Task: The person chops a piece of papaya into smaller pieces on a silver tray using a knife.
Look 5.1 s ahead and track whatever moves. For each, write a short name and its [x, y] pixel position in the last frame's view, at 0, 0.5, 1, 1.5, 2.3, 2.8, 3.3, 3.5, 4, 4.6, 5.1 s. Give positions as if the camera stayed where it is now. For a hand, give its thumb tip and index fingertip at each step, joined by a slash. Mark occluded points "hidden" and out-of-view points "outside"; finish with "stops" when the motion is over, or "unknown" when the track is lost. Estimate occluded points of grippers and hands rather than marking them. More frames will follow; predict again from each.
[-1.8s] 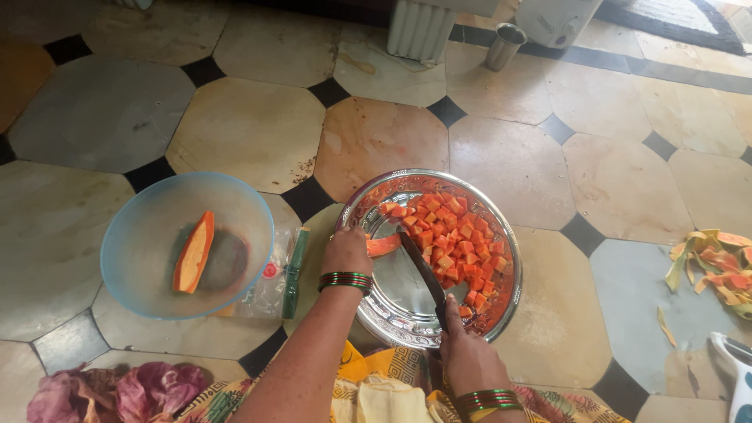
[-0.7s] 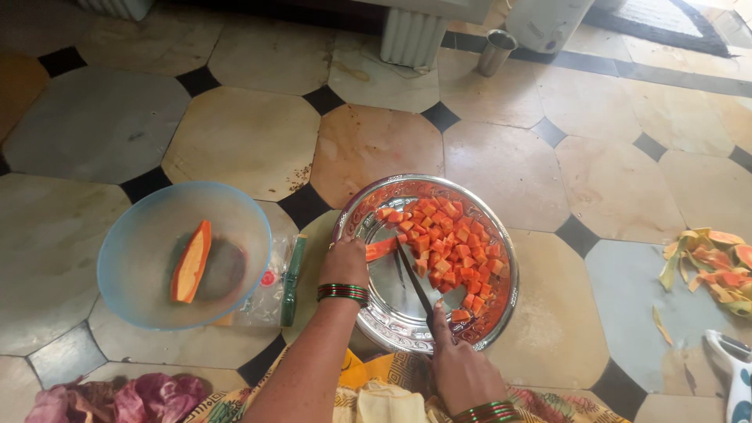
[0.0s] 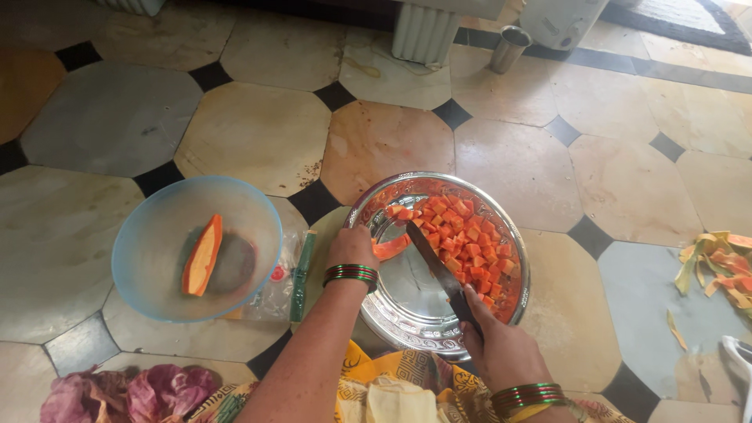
dark-bladed knife: [439, 270] [433, 271] [433, 273] [431, 276] [439, 275] [426, 272] [419, 278] [421, 277] [428, 281] [427, 283] [429, 273]
right hand: [467, 329]/[471, 285] [462, 332]/[463, 288] [454, 327]/[462, 291] [460, 341]/[458, 295] [467, 339]/[474, 293] [452, 335]/[458, 287] [440, 342]/[446, 297] [441, 341]/[450, 300] [453, 336]/[454, 298] [448, 331]/[453, 295] [456, 335]/[461, 295]

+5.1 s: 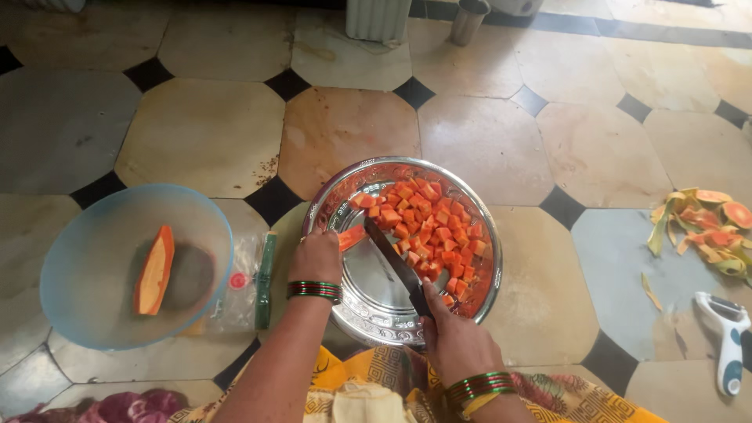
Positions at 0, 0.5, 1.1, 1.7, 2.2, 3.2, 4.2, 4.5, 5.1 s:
dark-bladed knife: [398, 266] [391, 273] [420, 260] [436, 245] [432, 280] [403, 257] [387, 269] [390, 268] [399, 264]
left hand: [331, 245]/[330, 243] [330, 245]/[333, 242] [339, 249]/[334, 239] [358, 249]/[346, 250] [336, 242]/[323, 233] [334, 240]/[339, 234] [338, 248]/[338, 242] [336, 247]/[338, 243] [343, 245]/[341, 240]
right hand: [429, 326]/[432, 284] [412, 339]/[412, 284] [459, 321]/[452, 272] [475, 303]/[481, 263] [473, 314]/[440, 274] [441, 317]/[450, 278] [416, 345]/[415, 290] [417, 348]/[418, 292] [432, 334]/[432, 286]

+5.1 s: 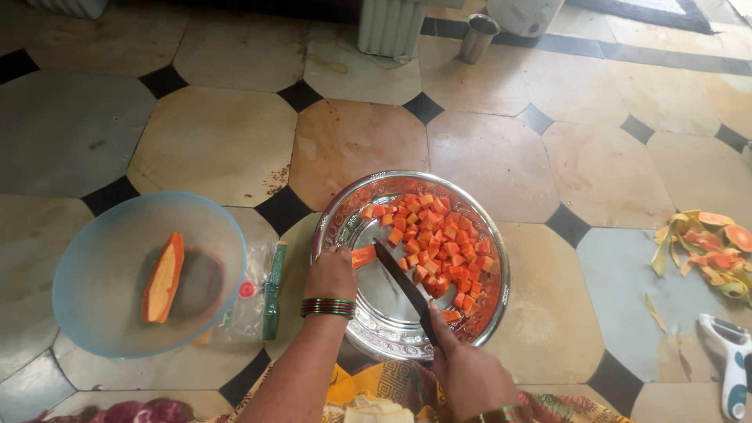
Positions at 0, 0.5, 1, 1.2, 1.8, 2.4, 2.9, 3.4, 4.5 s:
dark-bladed knife: [405, 284] [407, 301] [401, 280] [402, 273] [397, 288] [408, 288] [400, 297] [423, 275] [397, 280]
right hand: [439, 357]/[439, 307] [446, 386]/[443, 328] [431, 358]/[431, 302] [433, 353]/[431, 297] [426, 366]/[419, 309] [437, 339]/[433, 305] [417, 374]/[421, 315] [460, 348]/[456, 298] [434, 352]/[430, 298]

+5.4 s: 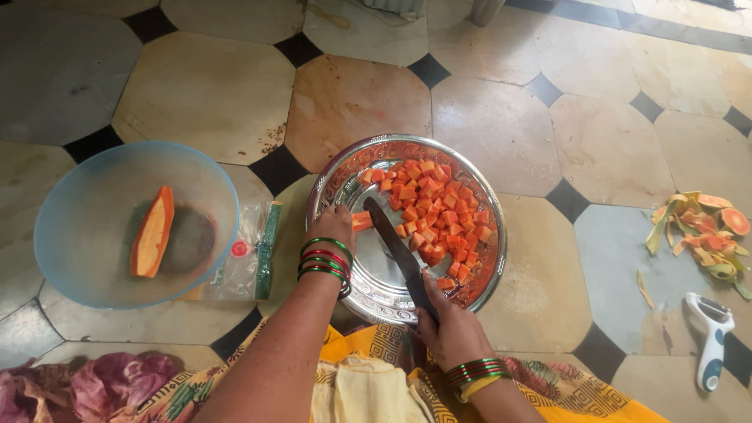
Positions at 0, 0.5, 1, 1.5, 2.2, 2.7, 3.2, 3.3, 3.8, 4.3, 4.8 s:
dark-bladed knife: [399, 251] [395, 253] [398, 257] [408, 245] [402, 243] [400, 244] [392, 253] [391, 254] [385, 255] [386, 277] [399, 246]
left hand: [350, 229]/[341, 218] [351, 229]/[340, 218] [350, 231]/[341, 218] [358, 231]/[352, 198] [350, 223]/[347, 215] stops
right hand: [421, 312]/[427, 270] [423, 326]/[422, 277] [424, 313]/[426, 282] [438, 308]/[440, 259] [431, 311]/[432, 263] [427, 317]/[431, 266] [411, 330]/[420, 282] [410, 332]/[420, 283] [413, 343]/[409, 287] [413, 322]/[413, 307] [428, 310]/[431, 264]

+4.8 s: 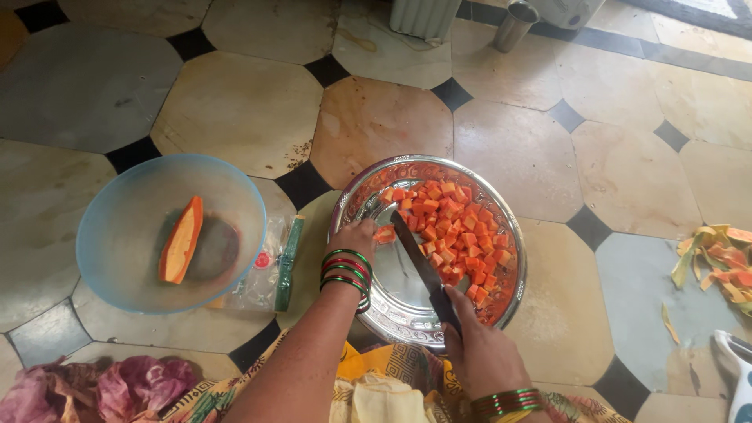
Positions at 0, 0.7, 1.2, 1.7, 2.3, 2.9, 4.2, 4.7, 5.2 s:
dark-bladed knife: [421, 263] [408, 265] [411, 266] [417, 265] [408, 284] [419, 263] [405, 275] [401, 273] [416, 271]
right hand: [447, 329]/[452, 283] [429, 342]/[435, 294] [429, 337]/[437, 294] [443, 331]/[447, 289] [438, 376]/[431, 313] [448, 340]/[452, 285] [420, 353]/[431, 304] [426, 372]/[423, 305] [443, 336]/[444, 302]

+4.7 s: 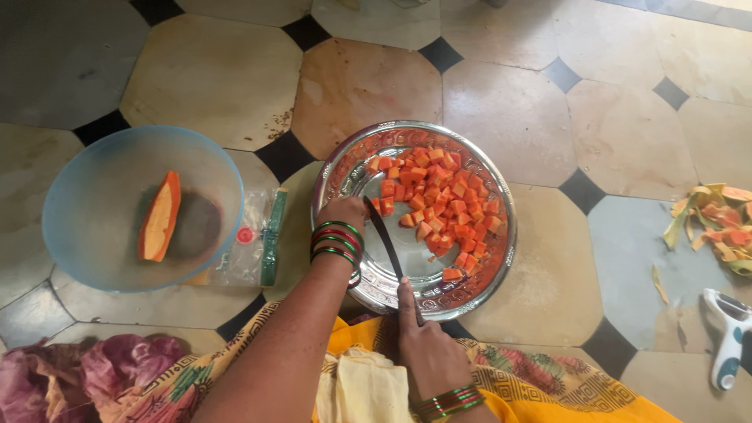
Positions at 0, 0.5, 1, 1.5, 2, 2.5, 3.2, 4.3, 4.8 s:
dark-bladed knife: [389, 247] [403, 244] [396, 235] [381, 248] [381, 254] [393, 255] [410, 257] [489, 192] [559, 196]
thin orange papaya strip: [367, 210] [364, 205] [367, 208] [366, 211] [368, 214] [368, 216] [375, 208] [379, 200] [379, 200]
left hand: [353, 212]/[361, 214] [358, 206]/[359, 205] [350, 211]/[355, 211] [349, 217]/[356, 215] [348, 216]/[354, 215] [351, 217]/[354, 216] [359, 201]/[361, 192] [364, 246]/[331, 197] [359, 236]/[323, 187]
right hand: [417, 346]/[412, 278] [432, 309]/[433, 275] [423, 310]/[426, 255] [415, 333]/[403, 271] [416, 339]/[405, 274] [415, 333]/[418, 280] [459, 315]/[447, 267] [522, 253]/[497, 240] [545, 235]/[530, 248]

